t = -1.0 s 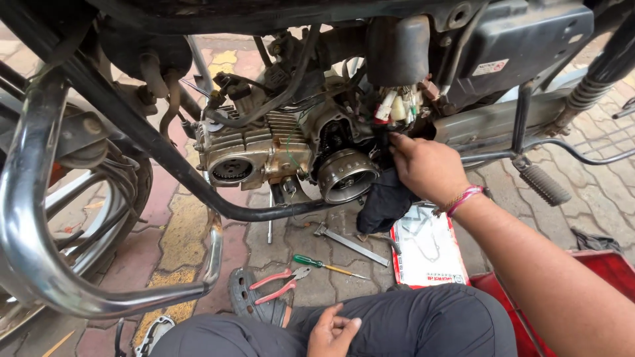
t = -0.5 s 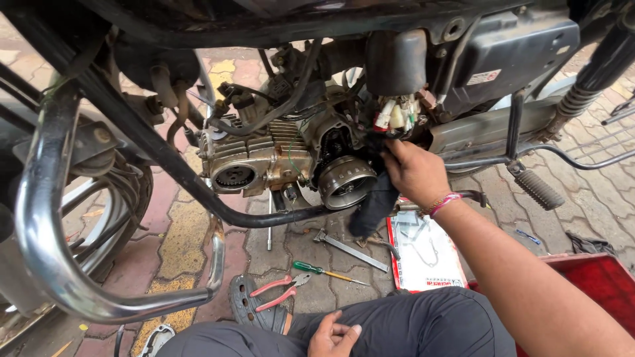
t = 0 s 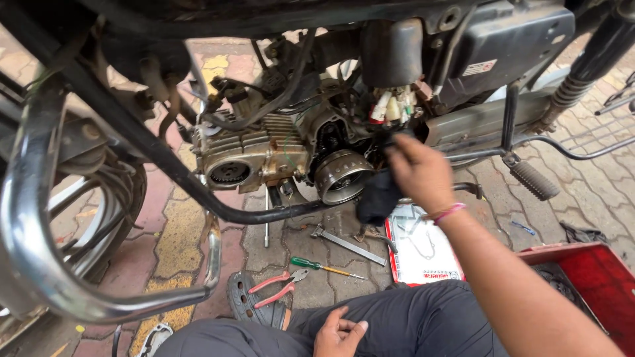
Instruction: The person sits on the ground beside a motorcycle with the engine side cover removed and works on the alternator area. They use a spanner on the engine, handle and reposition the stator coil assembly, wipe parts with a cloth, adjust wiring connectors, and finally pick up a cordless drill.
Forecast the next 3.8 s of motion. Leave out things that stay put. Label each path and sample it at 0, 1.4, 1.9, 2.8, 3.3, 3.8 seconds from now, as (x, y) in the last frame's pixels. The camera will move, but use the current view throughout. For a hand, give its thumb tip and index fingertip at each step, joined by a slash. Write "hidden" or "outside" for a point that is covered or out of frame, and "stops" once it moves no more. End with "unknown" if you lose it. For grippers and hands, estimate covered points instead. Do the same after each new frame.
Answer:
dark cloth rag: (380, 192) (289, 192) (280, 216) (236, 209) (237, 220) (243, 224)
right hand: (391, 152)/(397, 138) (290, 181)/(309, 159) (296, 208)/(304, 184) (250, 221)/(252, 184) (248, 196)/(255, 173) (251, 213)/(224, 181)

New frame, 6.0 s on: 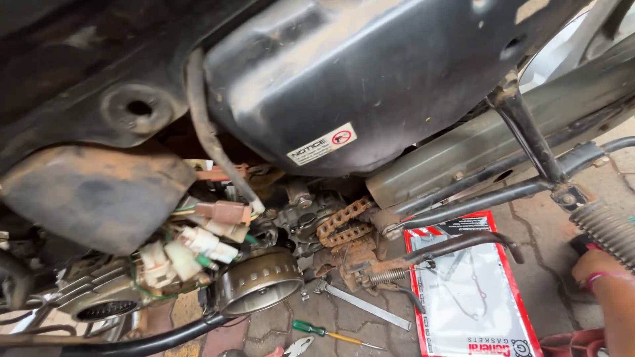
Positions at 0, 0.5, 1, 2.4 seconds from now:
right hand: (578, 274)/(582, 269) (517, 319)/(516, 300) outside outside

